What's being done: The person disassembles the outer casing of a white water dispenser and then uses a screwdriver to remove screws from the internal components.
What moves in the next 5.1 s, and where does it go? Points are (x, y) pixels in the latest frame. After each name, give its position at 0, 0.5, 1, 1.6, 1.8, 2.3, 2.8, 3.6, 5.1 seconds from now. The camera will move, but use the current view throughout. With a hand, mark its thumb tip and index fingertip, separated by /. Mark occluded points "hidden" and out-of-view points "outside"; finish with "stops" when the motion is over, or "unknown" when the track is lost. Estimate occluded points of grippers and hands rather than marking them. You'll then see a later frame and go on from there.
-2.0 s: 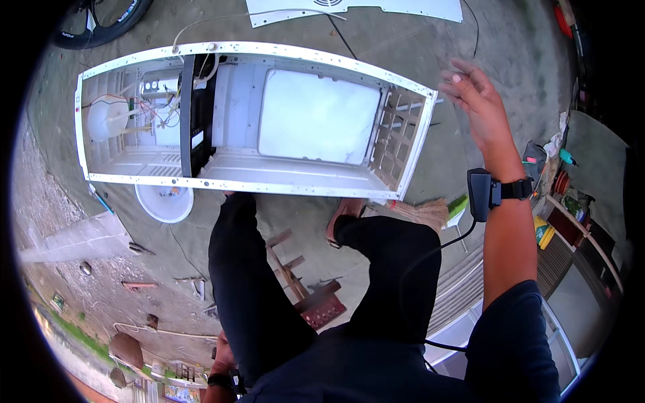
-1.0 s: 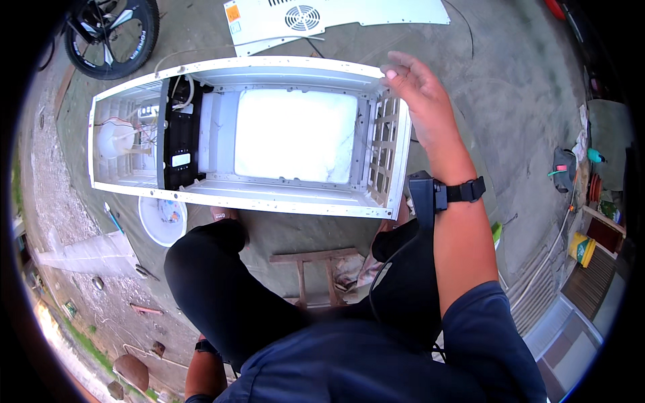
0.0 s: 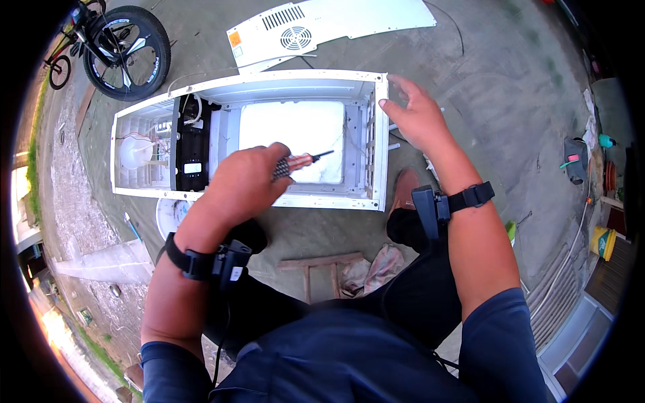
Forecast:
screwdriver with patterned handle: (294, 163) (311, 189) (321, 187) (322, 188) (323, 188) (322, 187) (323, 191) hidden hidden
left hand: (281, 181)/(279, 158) (305, 191)/(301, 186) (326, 189)/(314, 189) (321, 192)/(315, 186) (321, 193)/(316, 186) (320, 193)/(315, 187) (329, 196)/(320, 194) (323, 199)/(323, 198) (326, 203)/(326, 200)
right hand: (383, 103)/(393, 79) (367, 113)/(380, 87) (359, 113)/(375, 92) (355, 113)/(372, 91) (355, 114)/(372, 90) (354, 115)/(372, 91) (352, 118)/(369, 95) (351, 123)/(366, 100) (350, 124)/(368, 98)

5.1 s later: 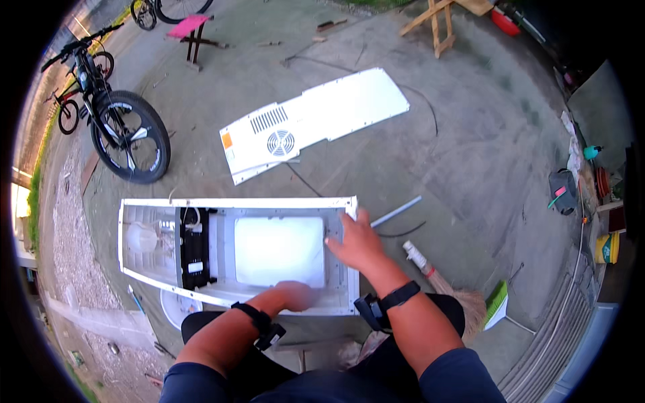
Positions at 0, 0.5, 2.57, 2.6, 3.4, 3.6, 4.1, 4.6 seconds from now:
left hand: (315, 301)/(315, 298) (316, 300)/(316, 299) (311, 296)/(308, 288) (312, 296)/(309, 288) (311, 292)/(302, 292) (317, 290)/(306, 286) (305, 301)/(309, 291) (312, 293)/(310, 290)

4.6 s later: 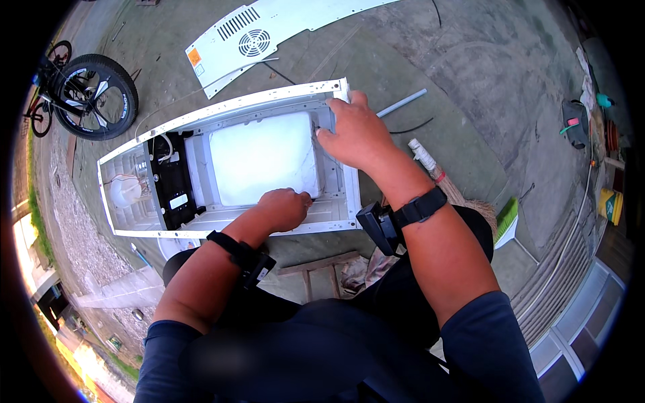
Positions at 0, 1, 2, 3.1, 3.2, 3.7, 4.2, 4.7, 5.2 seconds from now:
screwdriver with patterned handle: (307, 201) (306, 203) (306, 203) hidden hidden hidden hidden hidden (323, 192)
right hand: (324, 133)/(337, 106) (327, 132)/(337, 109) (330, 132)/(339, 103) (338, 129)/(343, 102) (340, 129)/(345, 102) unknown

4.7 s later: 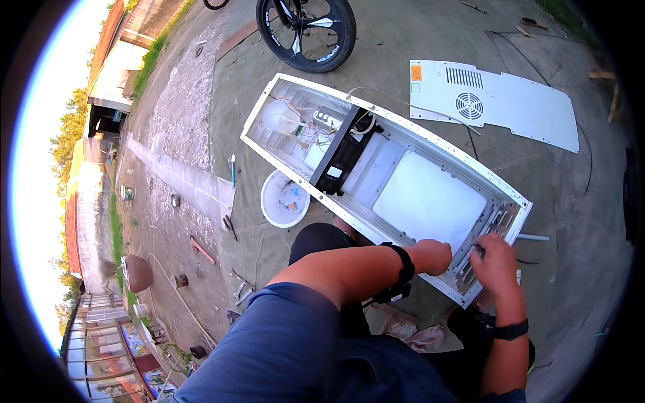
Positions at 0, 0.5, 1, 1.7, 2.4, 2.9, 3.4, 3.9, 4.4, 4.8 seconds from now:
screwdriver with patterned handle: hidden (450, 261) (449, 263) (447, 266) (448, 269) (448, 266) (444, 266) (446, 270) (445, 270) (440, 270)
left hand: (440, 263)/(439, 255) (439, 265)/(435, 264) (440, 264)/(439, 263) (433, 269)/(441, 261) (433, 266)/(441, 264) (430, 266)/(438, 264) (429, 258)/(432, 252) (428, 251)/(430, 243) (425, 256)/(428, 247) (431, 266)/(437, 262)
right hand: (476, 254)/(479, 245) (440, 272)/(451, 265) (440, 269)/(449, 266) (442, 272)/(448, 262) (446, 276)/(450, 263) (444, 273)/(447, 263) (455, 273)/(451, 269) (452, 274)/(451, 271) (454, 275)/(451, 271) (449, 277)/(447, 272)

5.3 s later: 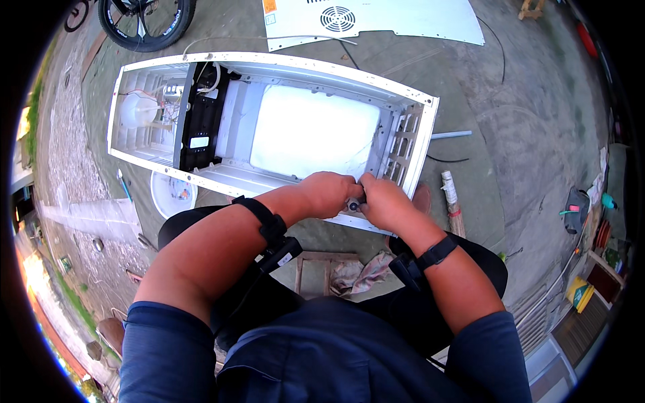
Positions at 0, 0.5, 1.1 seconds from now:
right hand: (362, 206)/(367, 187) (361, 205)/(360, 176) (356, 212)/(354, 180)

